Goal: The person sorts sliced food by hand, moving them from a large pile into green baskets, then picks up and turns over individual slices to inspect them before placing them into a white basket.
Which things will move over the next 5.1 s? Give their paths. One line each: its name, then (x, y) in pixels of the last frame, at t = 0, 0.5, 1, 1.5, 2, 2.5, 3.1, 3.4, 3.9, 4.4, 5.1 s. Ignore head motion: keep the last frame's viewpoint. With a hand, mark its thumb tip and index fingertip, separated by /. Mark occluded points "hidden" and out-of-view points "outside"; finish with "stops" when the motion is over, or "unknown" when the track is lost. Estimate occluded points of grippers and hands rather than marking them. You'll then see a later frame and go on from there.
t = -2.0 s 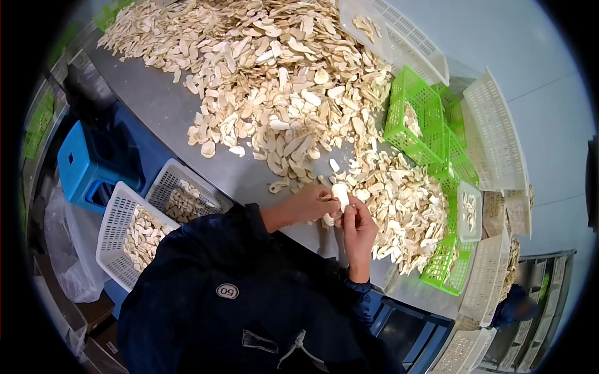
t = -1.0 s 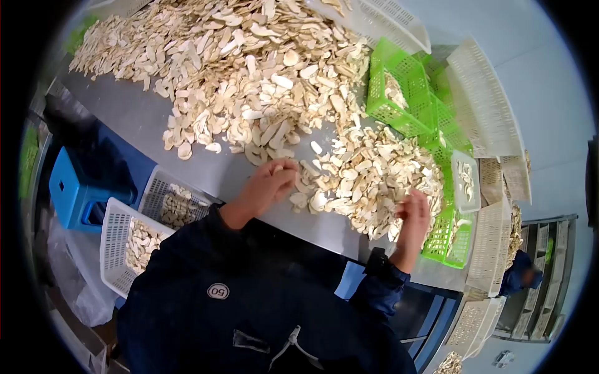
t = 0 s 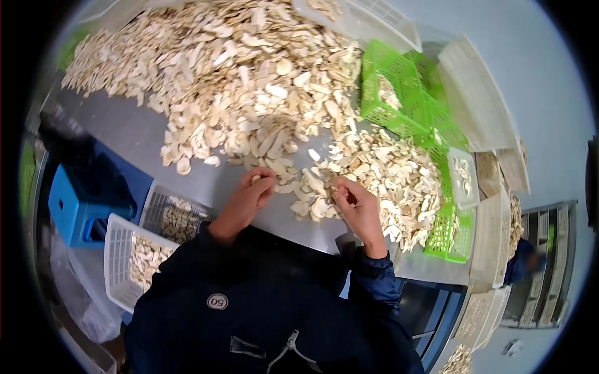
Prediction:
small bunch of mushroom slices: (256, 180) (258, 190) (261, 191) (262, 192) (263, 193) (265, 193) (263, 194) (260, 193) (259, 193) (261, 193) (250, 190)
small white mushroom slice: hidden hidden hidden hidden (436, 222) (418, 223) hidden hidden hidden hidden hidden
left hand: (272, 179)/(273, 177) (276, 187)/(278, 185) (277, 188)/(280, 187) (278, 190)/(280, 189) (279, 189)/(281, 190) (280, 191)/(283, 190) (278, 191)/(281, 190) (276, 190)/(280, 187) (275, 191)/(278, 190) (276, 190)/(279, 188) (264, 184)/(267, 180)
right hand: (336, 193)/(336, 186) (423, 216)/(425, 214) (439, 272)/(440, 271) (429, 237)/(431, 235) (434, 223)/(437, 217) (419, 223)/(419, 224) (417, 213)/(421, 207) (344, 232)/(342, 219) (339, 220)/(344, 202) (340, 223)/(344, 204) (314, 201)/(316, 180)

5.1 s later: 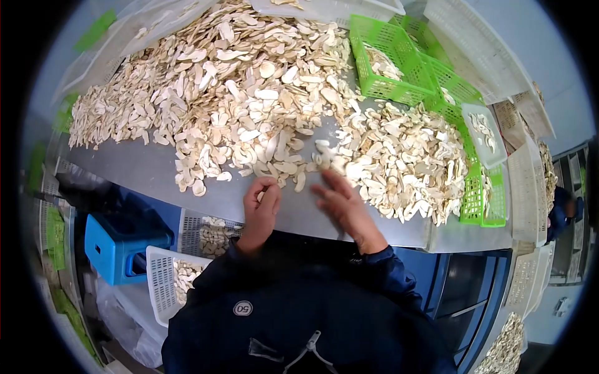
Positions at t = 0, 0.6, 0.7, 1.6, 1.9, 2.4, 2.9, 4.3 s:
small bunch of mushroom slices: (261, 196) (305, 195) (322, 201) (325, 199) (324, 194) (324, 197) (326, 200) (337, 205)
left hand: (274, 187)/(276, 183) (318, 193)/(316, 177) (327, 198)/(324, 182) (311, 174)/(303, 166) (269, 149)/(260, 135) (283, 143)/(281, 142) (296, 132)/(292, 133) (301, 186)/(304, 181)
right hand: (328, 193)/(327, 171) (338, 184)/(314, 177) (337, 183)/(313, 181) (330, 184)/(316, 182) (320, 196)/(312, 193) (319, 197)/(309, 196) (319, 200)/(310, 200) (322, 206)/(322, 210)

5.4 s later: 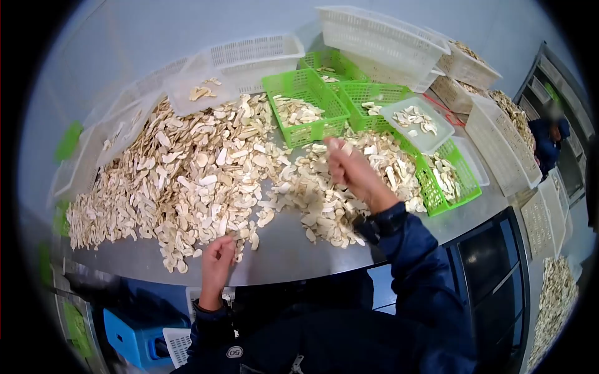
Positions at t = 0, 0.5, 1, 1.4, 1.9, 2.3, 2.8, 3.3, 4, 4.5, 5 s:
small bunch of mushroom slices: (344, 150) (279, 245) (286, 240) (313, 225) (335, 242) (331, 247) stops
narrow pale mushroom slice: hidden hidden hidden (278, 218) (308, 228) (308, 230) stops
left hand: (232, 244)/(235, 240) (235, 234)/(232, 219) (242, 209)/(246, 201) (267, 226)/(267, 219) (301, 240)/(295, 214) (313, 240)/(311, 230) (317, 238)/(317, 228) (319, 239)/(318, 217) (317, 240)/(318, 226) (325, 245)/(320, 236) (318, 243)/(317, 234)
right hand: (331, 148)/(324, 148) (269, 249)/(264, 241) (276, 242)/(268, 235) (298, 222)/(293, 224) (328, 241)/(330, 232) (326, 249)/(330, 244) (327, 252)/(328, 245) (328, 249)/(328, 243) (328, 251)/(328, 246) stops

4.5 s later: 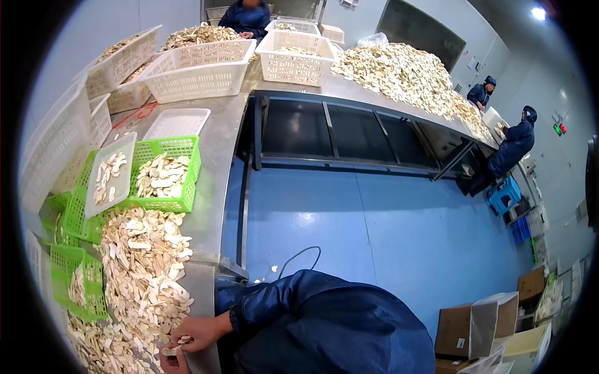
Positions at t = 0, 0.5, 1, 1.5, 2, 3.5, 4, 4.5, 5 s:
left hand: (178, 348)/(173, 344) (179, 349)/(173, 344) (179, 350)/(169, 342) (180, 350)/(166, 341) (179, 351)/(165, 341) (182, 354)/(167, 346) (179, 350)/(166, 344) (177, 349)/(160, 342) (179, 349)/(160, 341)

